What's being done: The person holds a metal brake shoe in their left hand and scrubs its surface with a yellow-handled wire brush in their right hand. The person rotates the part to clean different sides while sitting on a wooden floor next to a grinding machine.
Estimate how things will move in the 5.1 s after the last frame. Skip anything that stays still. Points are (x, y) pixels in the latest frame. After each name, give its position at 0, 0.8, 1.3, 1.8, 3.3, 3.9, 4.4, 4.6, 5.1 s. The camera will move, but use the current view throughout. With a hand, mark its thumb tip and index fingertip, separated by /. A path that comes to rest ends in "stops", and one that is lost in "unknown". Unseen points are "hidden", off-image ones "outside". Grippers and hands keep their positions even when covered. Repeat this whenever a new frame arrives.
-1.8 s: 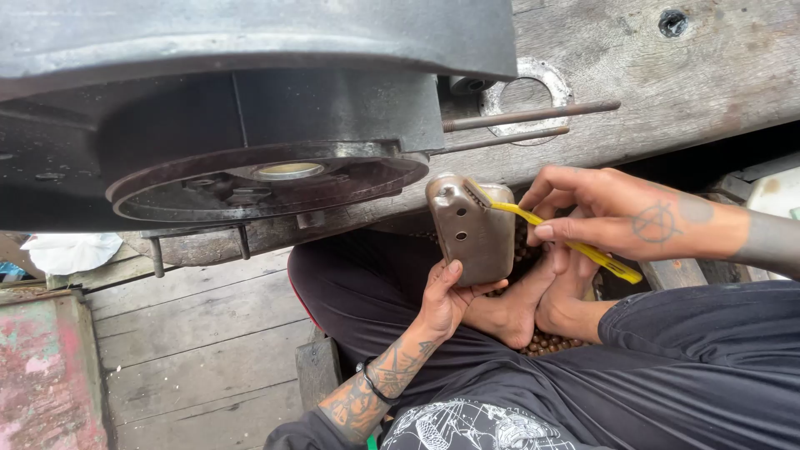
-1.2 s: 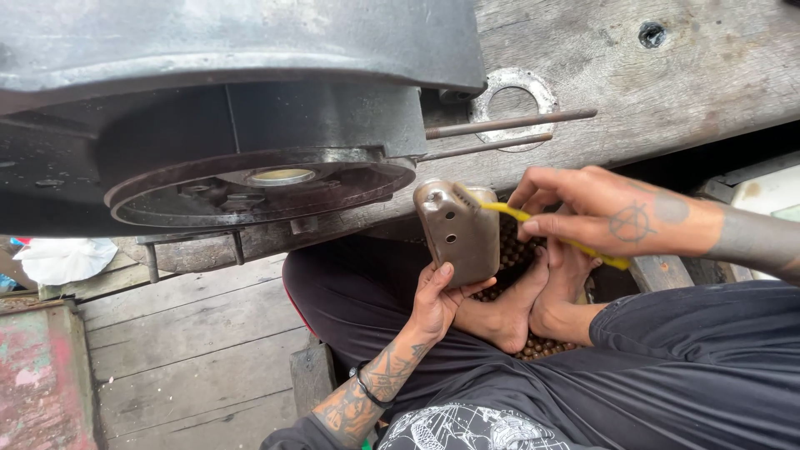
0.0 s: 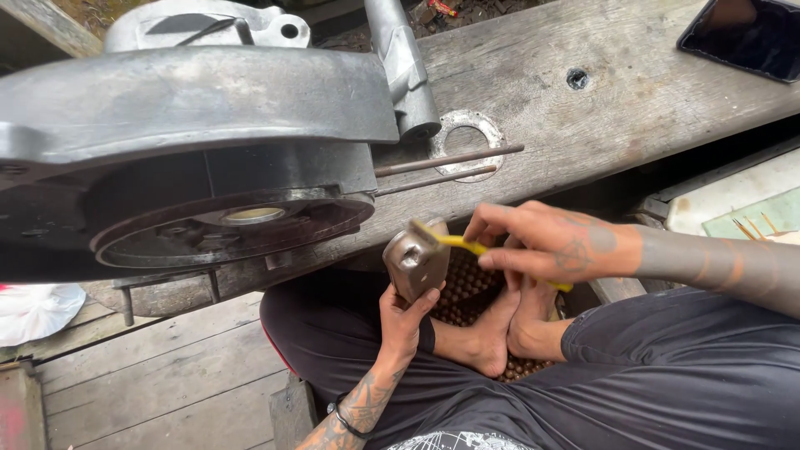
yellow-handled wire brush: (481, 250) (476, 258) (488, 252) (489, 256) (504, 137) (509, 127) (505, 124) (515, 121) (533, 120)
large grey metal engine casing with studs: (212, 156) (212, 156) (212, 156) (212, 156) (205, 169) (204, 164) (186, 175) (196, 183) (240, 180)
right hand: (487, 260)/(478, 250) (482, 271)/(467, 255) (498, 266)/(481, 251) (494, 269)/(478, 251) (487, 159)/(482, 159) (491, 151)/(496, 145) (489, 141)/(499, 142) (498, 138)/(512, 138) (505, 134)/(512, 129)

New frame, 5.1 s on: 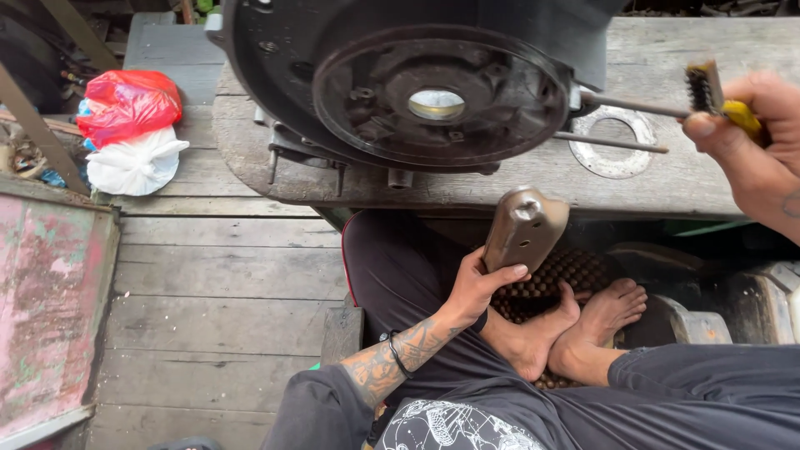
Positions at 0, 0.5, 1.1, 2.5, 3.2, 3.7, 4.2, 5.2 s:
brownish metal part with holes: (525, 231) (521, 229) (521, 231) (525, 236) (525, 235) (530, 233) (535, 236) (539, 250)
yellow-handled wire brush: (735, 112) (722, 125) (725, 101) (723, 115) (734, 179) (559, 261) (600, 204) (600, 218)
large grey metal engine casing with studs: (419, 69) (421, 78) (403, 73) (379, 70) (401, 73) stops
left hand: (519, 274)/(519, 257) (514, 273)/(515, 254) (514, 274)/(517, 257) (518, 275)/(524, 263) (515, 275)/(522, 264) (515, 274)/(526, 257) (515, 270)/(523, 261) (507, 275)/(526, 272)
right hand: (692, 120)/(700, 118) (682, 134)/(693, 135) (683, 105)/(690, 86) (695, 113)/(712, 95) (711, 188)/(754, 125) (590, 267)/(574, 245) (610, 209)/(629, 201) (612, 234)/(617, 231)

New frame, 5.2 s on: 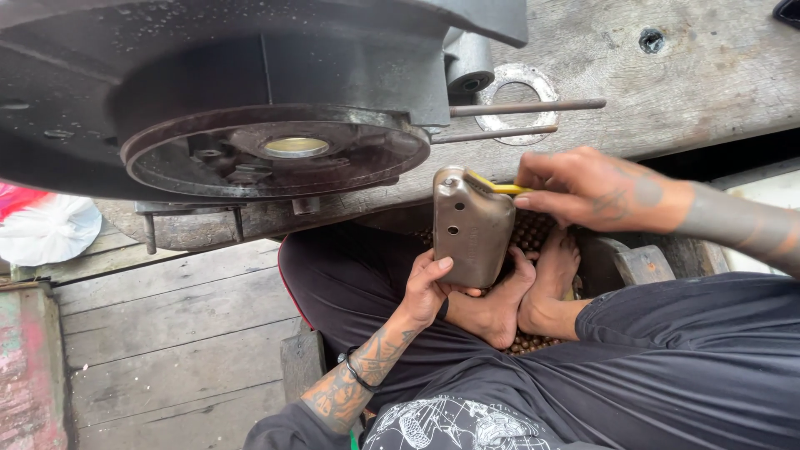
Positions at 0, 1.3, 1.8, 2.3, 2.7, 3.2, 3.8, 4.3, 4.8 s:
brownish metal part with holes: (472, 229) (477, 238) (476, 240) (476, 241) (477, 240) (476, 242) (475, 242) (484, 240) (492, 237)
yellow-handled wire brush: (512, 190) (544, 179) (538, 189) (538, 172) (536, 185) (531, 188) (529, 198) (533, 185) (535, 213)
left hand: (447, 262)/(467, 253) (438, 240)/(469, 230) (439, 240)/(476, 233) (439, 237)/(474, 232) (439, 238)/(479, 231) (440, 238)/(479, 231) (438, 240)/(474, 234) (440, 243)/(469, 245) (450, 247)/(464, 249)
right hand: (526, 205)/(532, 200) (549, 191)/(543, 182) (542, 202)/(536, 193) (548, 179)/(547, 168) (547, 191)/(544, 182) (536, 196)/(536, 185) (535, 208)/(533, 195) (543, 188)/(545, 174) (548, 209)/(549, 194)

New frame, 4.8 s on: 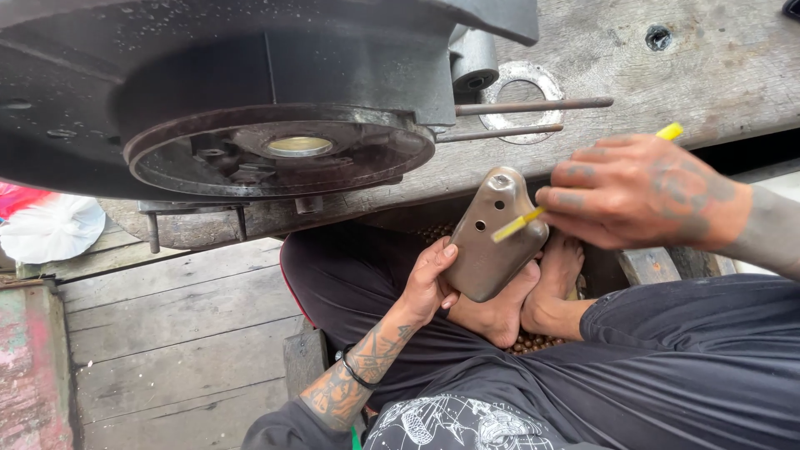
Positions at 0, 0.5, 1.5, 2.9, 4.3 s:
brownish metal part with holes: (494, 238) (494, 235) (492, 233) (494, 236) (461, 219)
yellow-handled wire brush: (538, 214) (535, 217) (532, 205) (540, 174) (516, 197)
left hand: (452, 247)/(466, 250) (452, 247)/(464, 254) (453, 251)/(457, 256) (474, 285)/(447, 275) (448, 268)/(415, 248)
right hand: (551, 210)/(553, 195) (549, 210)/(556, 201) (552, 202)/(546, 187) (550, 167)/(557, 158) (555, 193)/(521, 185)

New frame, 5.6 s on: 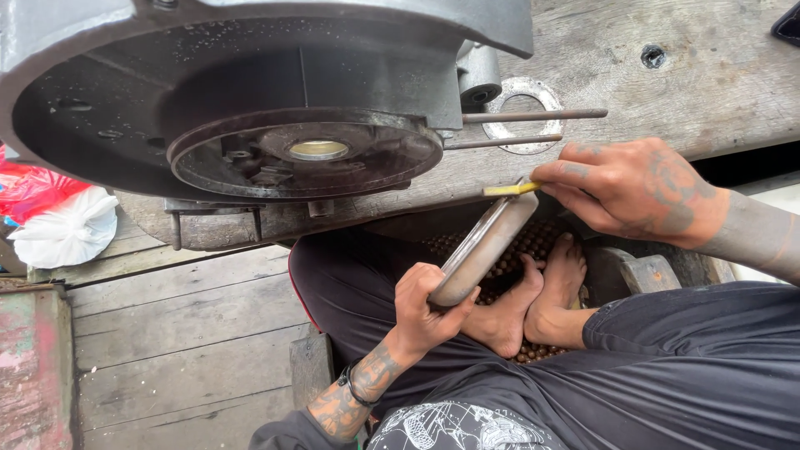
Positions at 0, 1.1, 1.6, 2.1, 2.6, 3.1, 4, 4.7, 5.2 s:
brownish metal part with holes: (485, 246) (480, 243) (486, 253) (477, 234) (471, 232) (473, 233) (489, 222) (470, 209) (471, 212)
yellow-handled wire brush: (531, 186) (578, 192) (631, 188) (631, 146) (585, 186) (569, 195) (581, 177) (506, 240) (516, 223)
left hand: (474, 291)/(449, 283) (463, 276)/(439, 261) (430, 243)/(443, 235) (406, 233)/(437, 228) (403, 234)/(435, 227) (405, 234)/(438, 228) (446, 272)/(440, 252) (463, 269)/(469, 242) (459, 271)/(475, 247)
right hand: (555, 187)/(544, 173) (596, 193)/(599, 181) (647, 181)/(665, 184) (636, 146)/(649, 137) (591, 200)/(588, 189) (577, 207)/(574, 195) (596, 174)/(600, 183) (554, 245)/(512, 230) (541, 234)/(515, 221)

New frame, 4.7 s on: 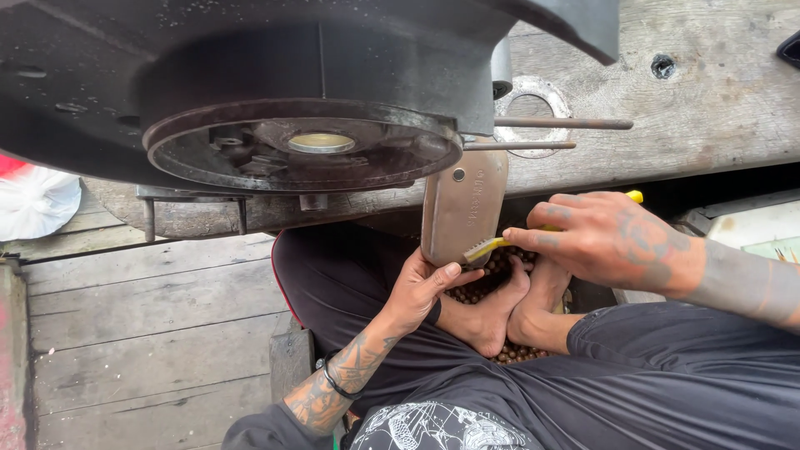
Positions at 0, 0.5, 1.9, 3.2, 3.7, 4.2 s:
yellow-handled wire brush: (502, 241) (514, 225) (535, 216) (533, 189) (508, 230) (516, 200)
right hand: (550, 249)/(509, 231) (539, 237)/(513, 223) (559, 228)/(537, 213) (552, 204)/(532, 186) (531, 236)/(520, 234) (548, 213)/(527, 199)

